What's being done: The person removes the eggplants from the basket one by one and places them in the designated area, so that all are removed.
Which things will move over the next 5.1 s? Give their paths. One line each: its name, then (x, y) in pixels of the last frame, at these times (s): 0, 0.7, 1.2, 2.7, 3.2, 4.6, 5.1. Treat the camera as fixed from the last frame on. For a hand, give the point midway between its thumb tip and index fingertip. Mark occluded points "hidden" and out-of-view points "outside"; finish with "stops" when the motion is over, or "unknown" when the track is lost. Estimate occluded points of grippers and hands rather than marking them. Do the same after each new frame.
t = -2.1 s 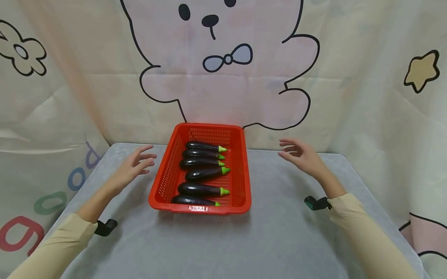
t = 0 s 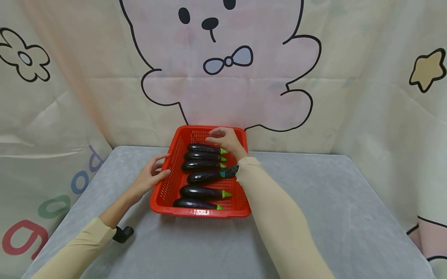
dark purple eggplant: (207, 149) (207, 149) (207, 149) (205, 149) (202, 145) (236, 126) (260, 124)
right hand: (211, 137) (212, 140) (211, 142) (210, 148) (208, 143) (248, 125) (272, 126)

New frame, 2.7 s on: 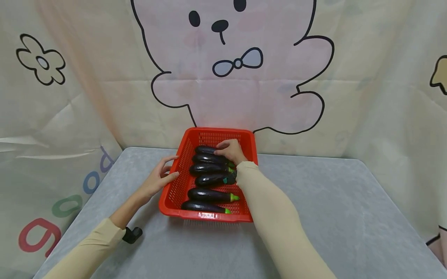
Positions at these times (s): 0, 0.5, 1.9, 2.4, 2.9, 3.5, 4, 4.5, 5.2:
dark purple eggplant: (213, 151) (211, 147) (246, 128) (270, 127) (281, 137) (285, 149) (281, 156) (277, 162) (277, 167)
right hand: (218, 150) (216, 145) (258, 128) (282, 129) (292, 139) (294, 152) (289, 160) (285, 165) (284, 169)

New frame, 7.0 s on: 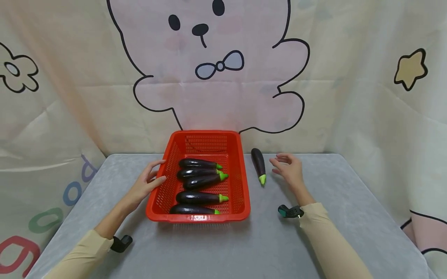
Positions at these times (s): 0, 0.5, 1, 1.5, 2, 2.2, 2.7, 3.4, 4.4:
right hand: (277, 158) (273, 148) (260, 138) (245, 133) (230, 135) (226, 134) (210, 138) (198, 146) (196, 158)

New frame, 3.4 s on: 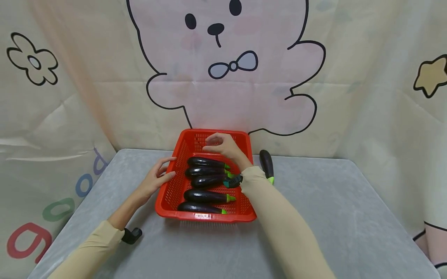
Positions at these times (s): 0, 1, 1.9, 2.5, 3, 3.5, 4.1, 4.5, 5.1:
dark purple eggplant: (207, 162) (205, 163) (205, 160) (210, 149) (216, 145) (221, 141) (225, 139) (234, 135) (244, 130)
right hand: (208, 145) (204, 156) (202, 158) (207, 145) (212, 139) (218, 133) (227, 129) (237, 125) (250, 120)

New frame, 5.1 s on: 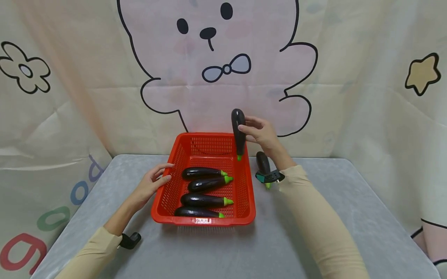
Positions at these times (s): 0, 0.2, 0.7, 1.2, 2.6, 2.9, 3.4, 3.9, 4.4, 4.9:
dark purple eggplant: (239, 133) (245, 131) (258, 134) (273, 140) (283, 167) (281, 167) (278, 168) (274, 169) stops
right hand: (244, 123) (250, 121) (264, 124) (279, 129) (291, 158) (289, 158) (285, 159) (284, 159) (290, 159) (293, 156)

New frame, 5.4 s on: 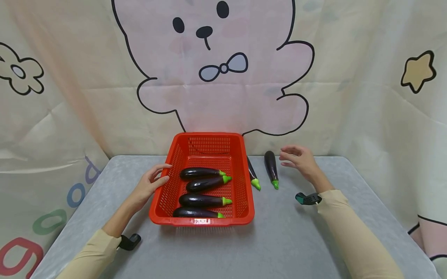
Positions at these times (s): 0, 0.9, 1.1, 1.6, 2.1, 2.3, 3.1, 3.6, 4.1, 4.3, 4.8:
left hand: (171, 172) (166, 170) (163, 171) stops
right hand: (285, 152) (272, 148) (267, 146) (244, 141) (221, 138) (213, 139) (199, 140) (193, 148) (189, 157) (187, 160) (183, 167)

